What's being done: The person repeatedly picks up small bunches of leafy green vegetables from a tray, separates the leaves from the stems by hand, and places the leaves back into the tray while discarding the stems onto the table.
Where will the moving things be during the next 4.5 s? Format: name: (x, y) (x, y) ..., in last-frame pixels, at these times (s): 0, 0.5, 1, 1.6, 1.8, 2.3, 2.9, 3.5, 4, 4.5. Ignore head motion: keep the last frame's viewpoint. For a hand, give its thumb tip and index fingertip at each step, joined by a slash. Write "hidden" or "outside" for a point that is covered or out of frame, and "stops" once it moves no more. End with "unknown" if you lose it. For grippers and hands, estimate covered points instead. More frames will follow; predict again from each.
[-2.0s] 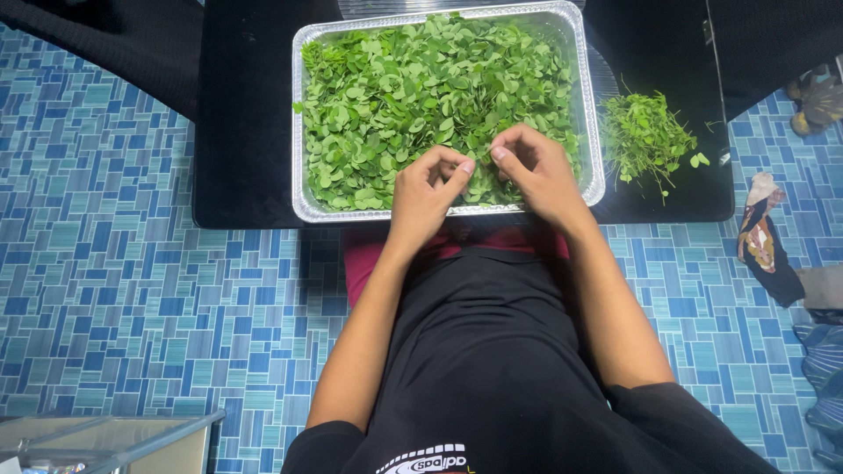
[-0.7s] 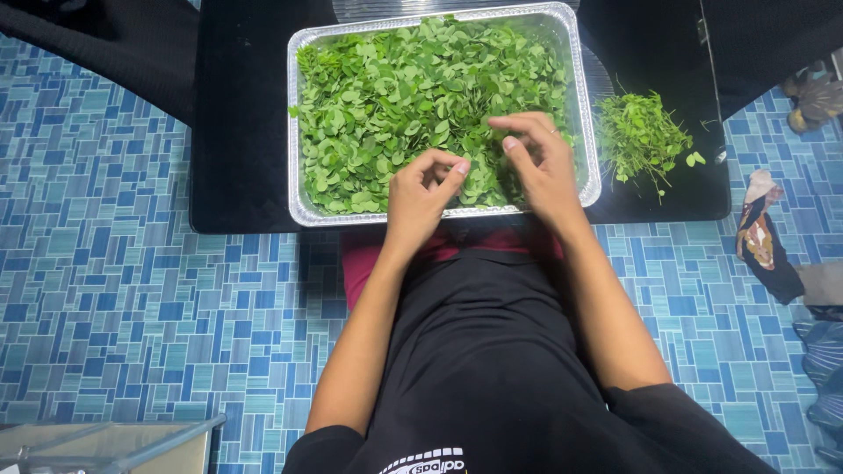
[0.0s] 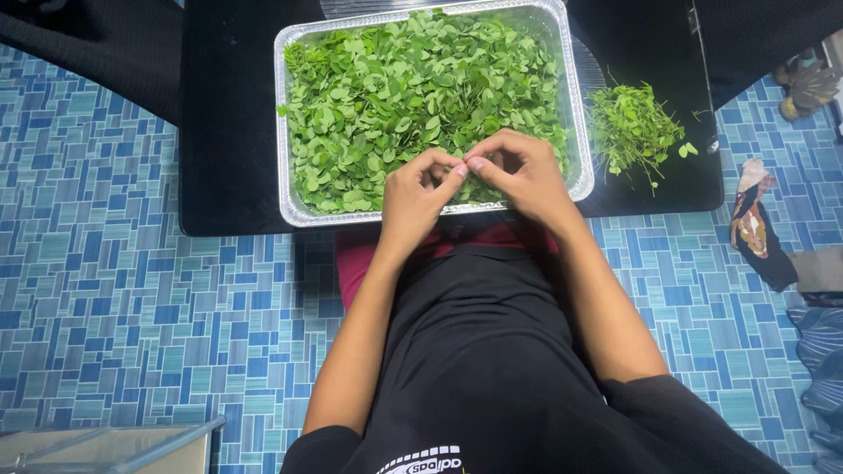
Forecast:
small leafy green sprig: (466, 162) (469, 159) (471, 158) (471, 157) (472, 156) (479, 158) (697, 69) hidden hidden hidden
left hand: (463, 169)/(458, 168) (462, 168)/(459, 167) (459, 167)/(458, 165) (459, 166)/(458, 164) (466, 173)/(459, 164) (457, 176)/(453, 173) (437, 152)/(445, 156) (421, 147)/(437, 175) (404, 147)/(415, 195) (373, 152)/(402, 190)
right hand: (474, 163)/(473, 156) (478, 158)/(478, 152) (482, 154)/(482, 148) (484, 152)/(485, 146) (482, 154)/(483, 149) (487, 150)/(486, 148) (712, 81)/(716, 68) (569, 132)/(558, 135) (469, 166)/(482, 153) (480, 158)/(485, 153)

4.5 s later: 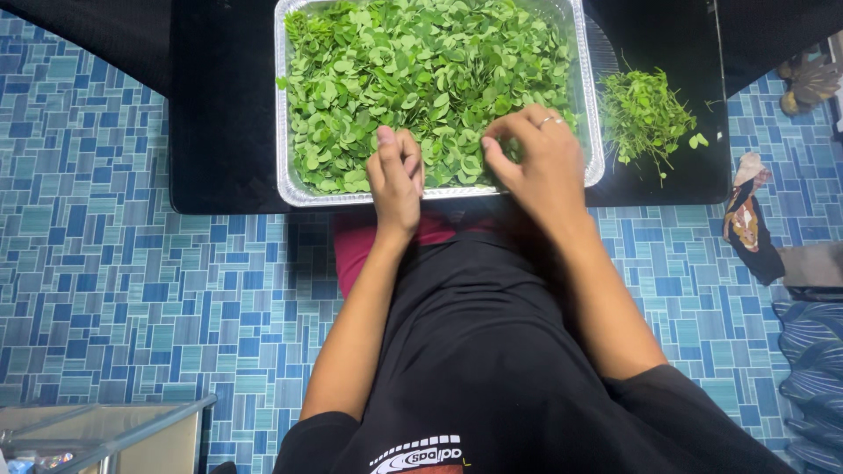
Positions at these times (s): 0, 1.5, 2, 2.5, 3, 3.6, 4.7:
handful of green leaves: hidden (510, 104) (428, 74) (488, 75) (483, 99) hidden hidden
small dark green sprig: hidden hidden hidden hidden hidden (472, 87) (511, 116)
left hand: (378, 132)/(406, 174) (461, 150)/(459, 158) (449, 142)/(448, 171) (429, 135)/(440, 168) (424, 130)/(440, 167) (426, 130)/(442, 166) (487, 137)/(485, 124)
right hand: (488, 143)/(494, 138) (492, 121)/(539, 61) (461, 109)/(440, 55) (504, 103)/(500, 15) (521, 92)/(519, 75) (477, 86)/(482, 80) (535, 106)/(536, 102)

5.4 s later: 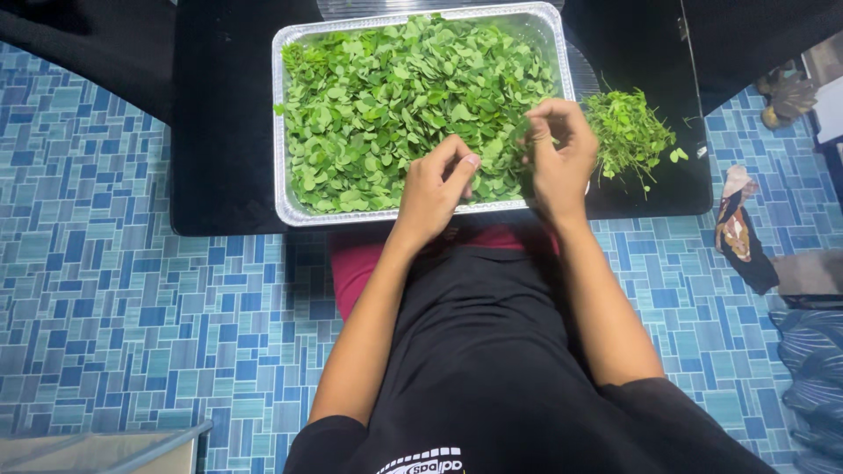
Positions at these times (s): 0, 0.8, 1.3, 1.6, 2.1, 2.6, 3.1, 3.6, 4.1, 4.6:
small dark green sprig: (522, 129) (501, 144) (489, 148) (479, 151) (481, 154) (494, 147) (661, 100) hidden hidden hidden
branched leafy green sprig: hidden hidden hidden hidden hidden hidden hidden hidden (499, 103) (496, 126)
left hand: (476, 155)/(472, 167) (479, 163)/(474, 153) (475, 161)/(472, 155) (479, 163)/(473, 159) (476, 158)/(476, 151) (468, 157)/(465, 156) (459, 149)/(458, 136) (449, 140)/(459, 148) (456, 148)/(455, 138) (461, 151)/(461, 143)
right hand: (525, 117)/(530, 116) (511, 127)/(517, 125) (501, 133)/(507, 130) (487, 150)/(492, 144) (490, 154)/(492, 148) (502, 139)/(508, 135) (672, 106)/(679, 90) (675, 99)/(673, 83) (495, 109)/(512, 100) (513, 117)/(513, 111)

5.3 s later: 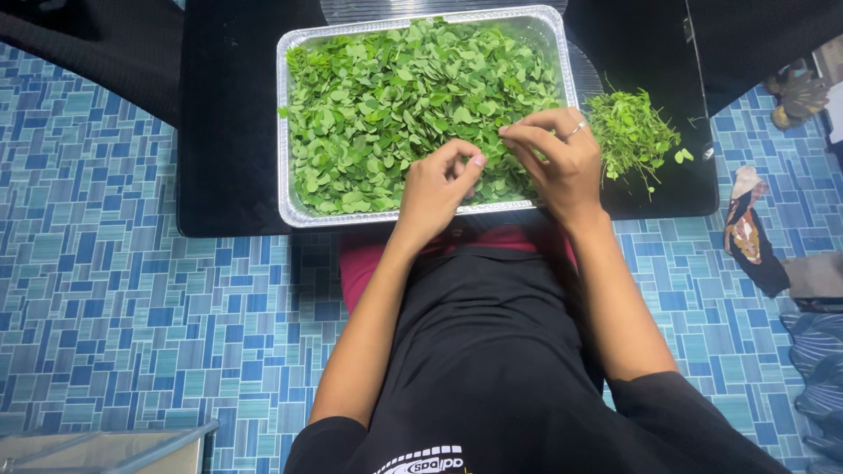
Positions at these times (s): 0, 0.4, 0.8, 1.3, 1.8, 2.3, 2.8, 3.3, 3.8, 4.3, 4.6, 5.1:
right hand: (508, 140)/(508, 126) (528, 126)/(501, 145) (509, 149)/(509, 131) (527, 127)/(515, 128) (537, 117)/(524, 115) (514, 138)/(512, 137) (516, 136)/(504, 139) (517, 136)/(501, 141) (522, 131)/(512, 136) (522, 133)/(507, 134) (513, 136)/(509, 144) (511, 141)/(504, 143)

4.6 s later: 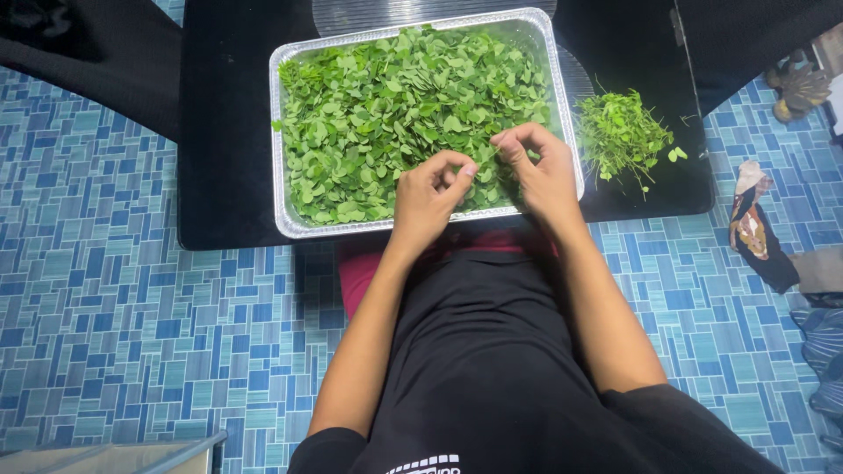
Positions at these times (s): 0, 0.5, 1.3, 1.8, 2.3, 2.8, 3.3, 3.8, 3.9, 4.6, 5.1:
branched leafy green sprig: (487, 155) (483, 155) (477, 160) (476, 161) (477, 162) (483, 160) (487, 161) (481, 166) (482, 166) (476, 165) (500, 144)
right hand: (503, 138)/(500, 147) (501, 143)/(495, 146) (487, 166)/(484, 156) (485, 168)/(487, 165) (483, 171)/(488, 168) (501, 151)/(485, 148) (503, 147)/(498, 144) (490, 167)/(489, 166) (493, 165)/(492, 164) (484, 168)/(484, 165) (506, 144)/(506, 144)

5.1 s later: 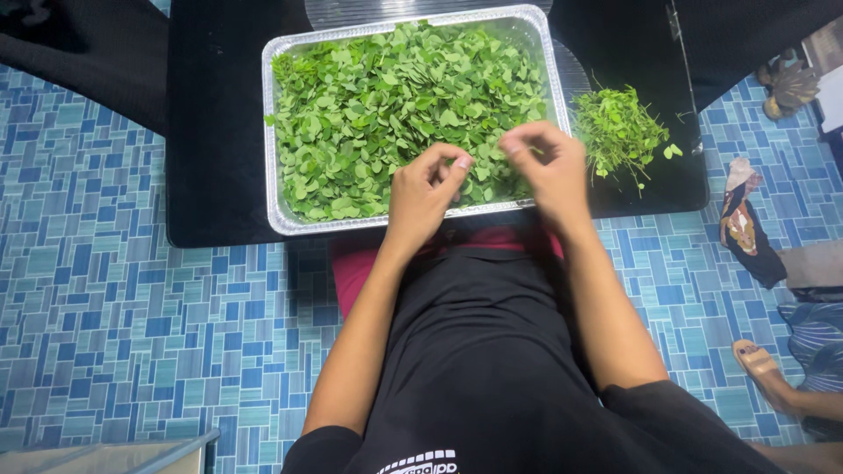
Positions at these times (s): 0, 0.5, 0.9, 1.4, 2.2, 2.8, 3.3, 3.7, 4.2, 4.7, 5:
branched leafy green sprig: (501, 141) (684, 65) hidden hidden hidden hidden hidden hidden hidden hidden hidden
small pale green sprig: hidden hidden hidden (511, 61) (479, 141) (472, 145) (479, 155) stops
left hand: (465, 162)/(467, 161) (455, 151)/(464, 159) (449, 151)/(460, 160) (450, 149)/(463, 160) (461, 153)/(464, 149) (467, 156)/(464, 155) (476, 165)/(472, 160) (473, 163)/(468, 164) (478, 166)/(467, 157) (474, 167)/(469, 162) (472, 163)/(465, 154)
right hand: (506, 142)/(506, 141) (689, 75)/(695, 55) (516, 71)/(515, 62) (513, 65)/(516, 59) (490, 132)/(489, 123) (485, 153)/(485, 137) (491, 149)/(494, 146) (497, 147)/(502, 143) (500, 144)/(506, 143) (493, 152)/(498, 150) (493, 151)/(500, 150)

